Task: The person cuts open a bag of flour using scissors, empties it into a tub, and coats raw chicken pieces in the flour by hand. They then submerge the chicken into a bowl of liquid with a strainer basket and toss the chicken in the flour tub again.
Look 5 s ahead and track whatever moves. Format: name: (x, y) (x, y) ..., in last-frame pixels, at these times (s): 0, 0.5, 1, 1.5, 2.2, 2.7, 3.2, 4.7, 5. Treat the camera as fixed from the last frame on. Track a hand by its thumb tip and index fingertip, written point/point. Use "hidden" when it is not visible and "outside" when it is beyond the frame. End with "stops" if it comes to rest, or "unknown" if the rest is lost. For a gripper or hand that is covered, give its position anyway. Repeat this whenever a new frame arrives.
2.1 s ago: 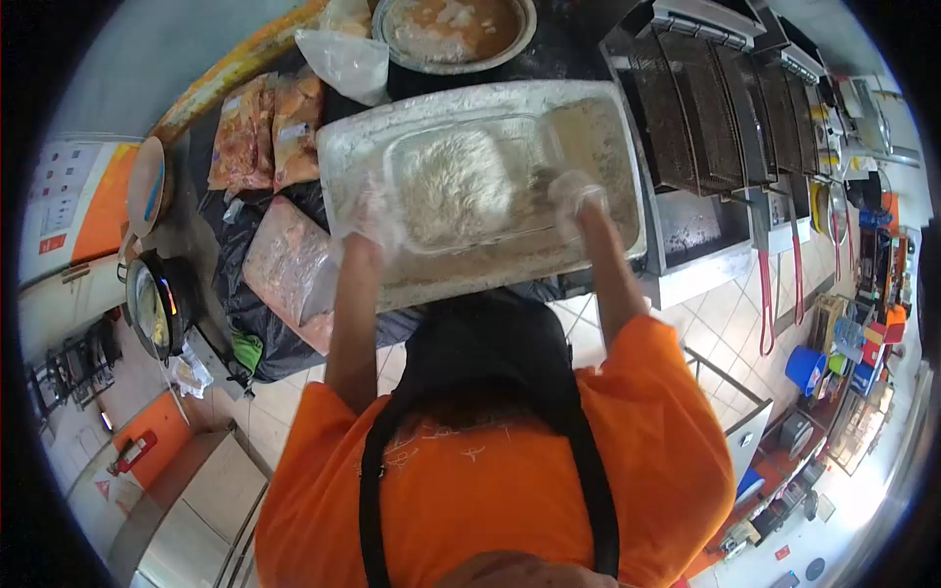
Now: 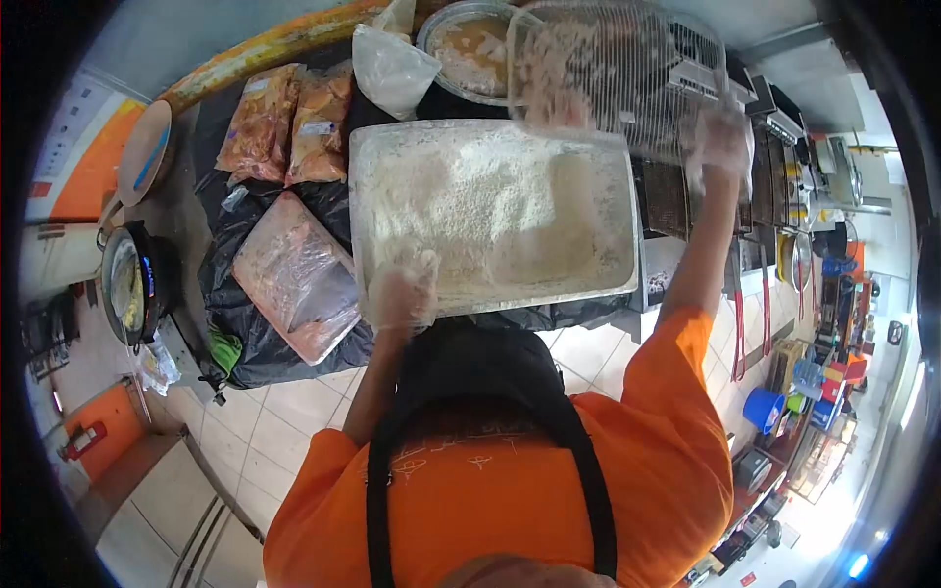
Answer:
rectangular wire basket: (615, 81) outside (650, 148) (612, 187) stops
round metal strainer: (473, 53) (473, 53) (473, 53) (473, 53) (485, 51) (501, 48) (520, 42) (502, 23) (504, 19)
raw chicken pieces: (473, 59) (473, 59) (473, 59) (473, 59) (473, 59) (491, 54) (512, 48) (494, 25) (494, 26)
left hand: (432, 266)/(421, 255) (426, 270)/(409, 263) (416, 283)/(408, 268) (416, 275)/(408, 266) (411, 271)/(403, 272) (415, 270)/(404, 268) (413, 280)/(402, 276) (407, 277)/(401, 279) (408, 269)/(398, 275)
right hand: (698, 128)/(700, 109) outside (715, 144)/(714, 121) (608, 71)/(616, 57) (548, 36)/(559, 32) (564, 75)/(567, 71) (577, 76)/(582, 72) (533, 42)/(526, 40) (544, 21)/(526, 11)

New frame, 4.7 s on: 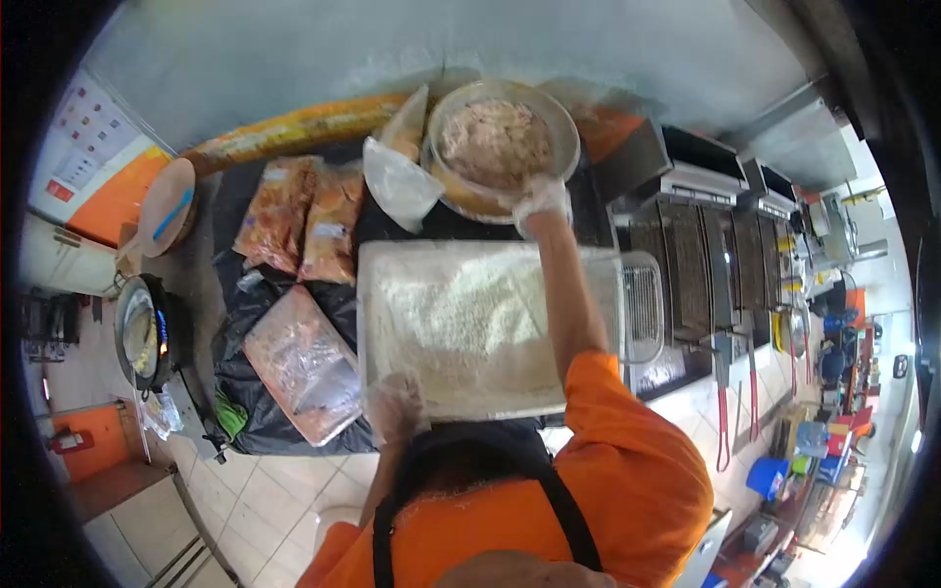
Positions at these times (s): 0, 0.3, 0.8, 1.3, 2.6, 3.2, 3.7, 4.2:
round metal strainer: (503, 141) (502, 148) (515, 151) (498, 136) (520, 160) (490, 337) (522, 325) (540, 230)
raw chicken pieces: (496, 143) (493, 152) (506, 146) (497, 141) (517, 140) (476, 343) (461, 359) (461, 359)
right hand: (531, 163)/(525, 158) (539, 151)/(523, 137) (508, 175)/(515, 157) (512, 171)/(517, 154) (549, 215)/(563, 203) (472, 336)/(472, 310) (452, 350)/(445, 329) (617, 158)/(617, 144)

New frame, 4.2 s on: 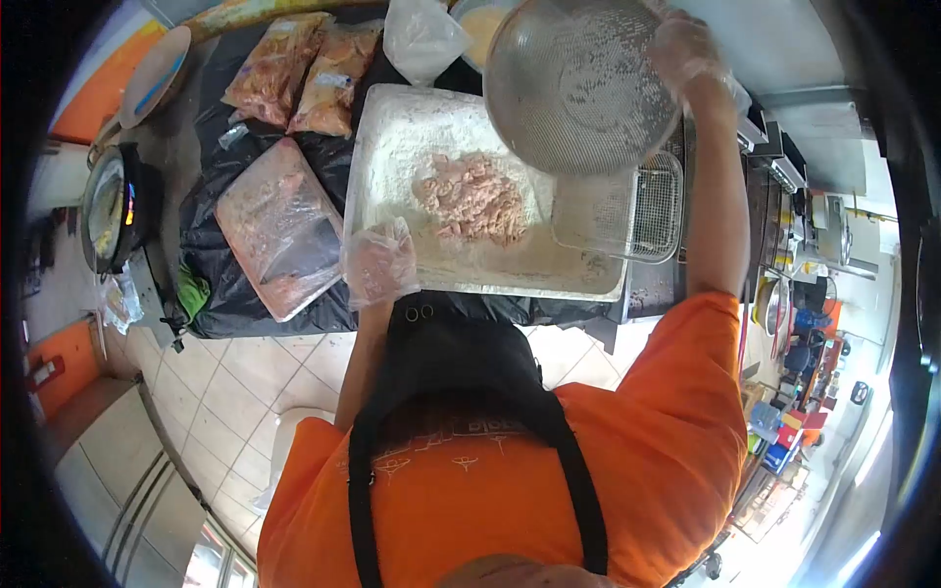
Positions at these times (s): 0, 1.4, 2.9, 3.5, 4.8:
round metal strainer: (582, 84) (543, 35) stops
raw chicken pieces: (472, 197) (482, 203) (458, 196) (455, 186) (455, 186)
clear plastic bag of flour: (423, 38) (423, 38) (423, 38) (423, 38) (448, 40)
left hand: (399, 236)/(389, 234) (448, 154)/(442, 170) (432, 174)/(421, 187) (526, 200)/(518, 179) (367, 51)/(417, 25)
right hand: (670, 42)/(672, 32) (511, 170)/(506, 168) (523, 208)/(521, 200) (507, 206)/(497, 184) (590, 63)/(578, 48)

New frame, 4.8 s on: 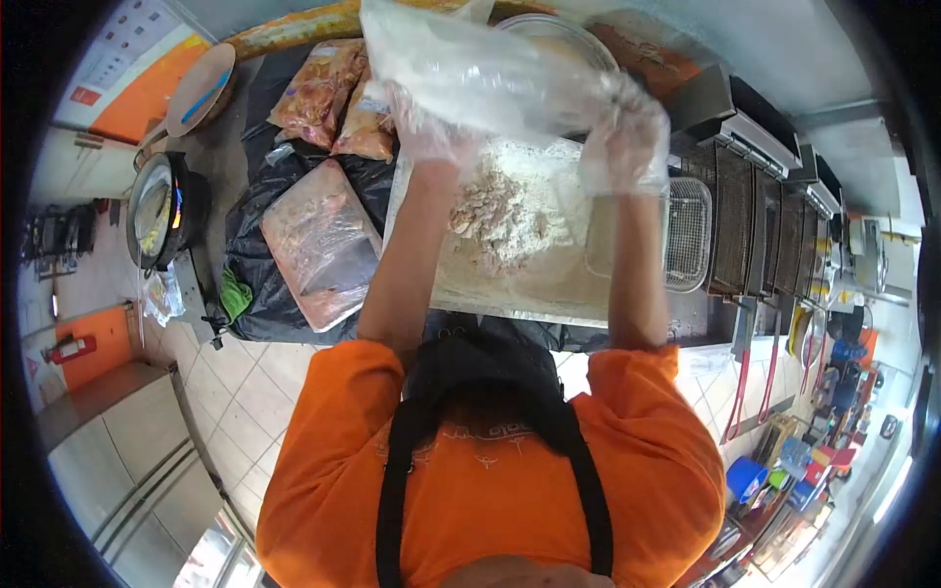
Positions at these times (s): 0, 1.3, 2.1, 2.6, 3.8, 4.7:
clear plastic bag of flour: (478, 73) (513, 161) (503, 148) (465, 45) (505, 83) (505, 83)
left hand: (398, 89)/(445, 62) (490, 166)/(476, 133) (488, 204)/(523, 189) (489, 194)/(495, 200) (478, 217)/(470, 214) (464, 202)/(463, 206)
right hand: (606, 100)/(594, 85) (576, 231)/(576, 224) (475, 81)/(497, 73) (472, 1)/outside (543, 235)/(534, 223) (559, 228)/(553, 213)

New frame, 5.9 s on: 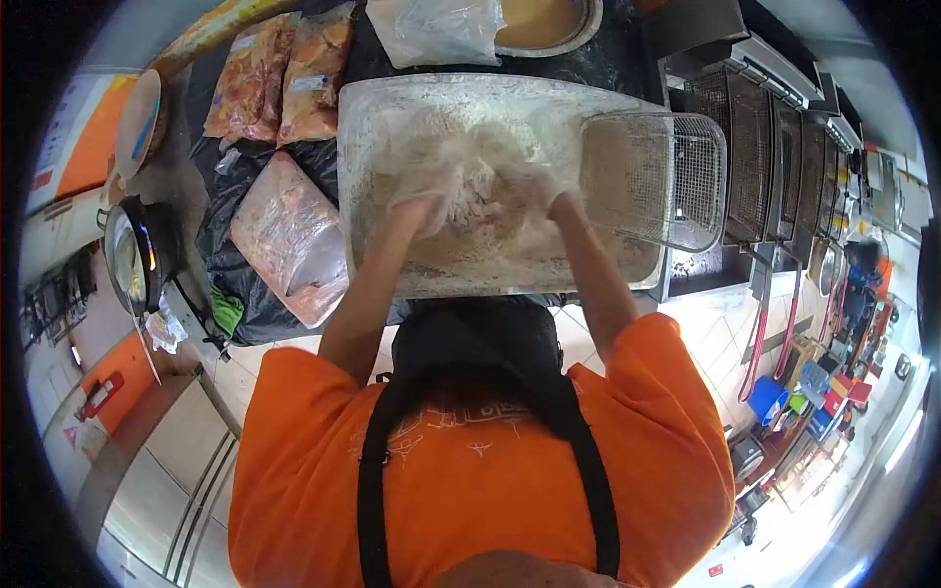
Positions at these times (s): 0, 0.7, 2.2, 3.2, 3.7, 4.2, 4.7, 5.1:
raw chicken pieces: (475, 198) (471, 171) (478, 182) (483, 181) (470, 209) (465, 182) (479, 187) (464, 181)
left hand: (449, 169)/(446, 173) (448, 222)/(448, 220) (434, 138)/(422, 158) (442, 125)/(424, 133) (450, 179)/(450, 175) (444, 190)/(443, 179) (448, 182)/(451, 172) (444, 205)/(446, 173)
right hand: (513, 188)/(510, 174) (550, 226)/(548, 220) (554, 139)/(539, 123) (502, 142)/(504, 132) (489, 198)/(481, 189) (523, 175)/(514, 169) (503, 193)/(495, 184) (536, 167)/(528, 159)

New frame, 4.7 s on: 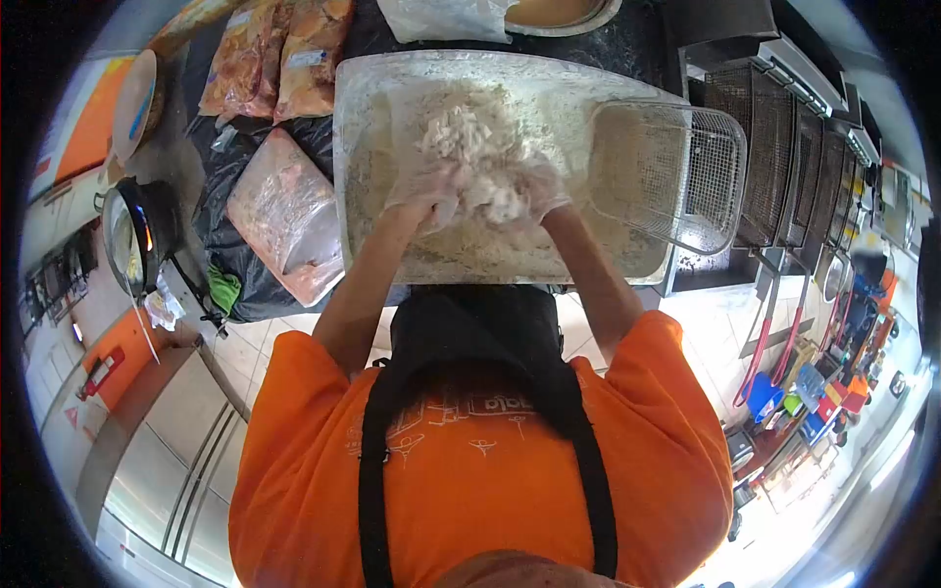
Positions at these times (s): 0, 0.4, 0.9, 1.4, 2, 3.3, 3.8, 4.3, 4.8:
raw chicken pieces: (482, 169) (467, 163) (483, 165) (477, 192) (483, 163) (482, 160) (479, 179) (478, 157) (480, 140)
left hand: (449, 164)/(454, 153) (445, 188)/(447, 154) (466, 137)/(457, 121) (442, 190)/(439, 178) (447, 167)/(445, 139) (467, 179)/(448, 168) (446, 182)/(438, 160) (461, 176)/(442, 177) (453, 152)/(436, 142)
right hand: (507, 177)/(500, 167) (543, 153)/(536, 143) (480, 135)/(474, 127) (539, 187)/(532, 168) (529, 165)/(526, 155) (494, 150)/(484, 150) (528, 168)/(514, 142) (490, 177)/(483, 169) (499, 135)/(495, 113)

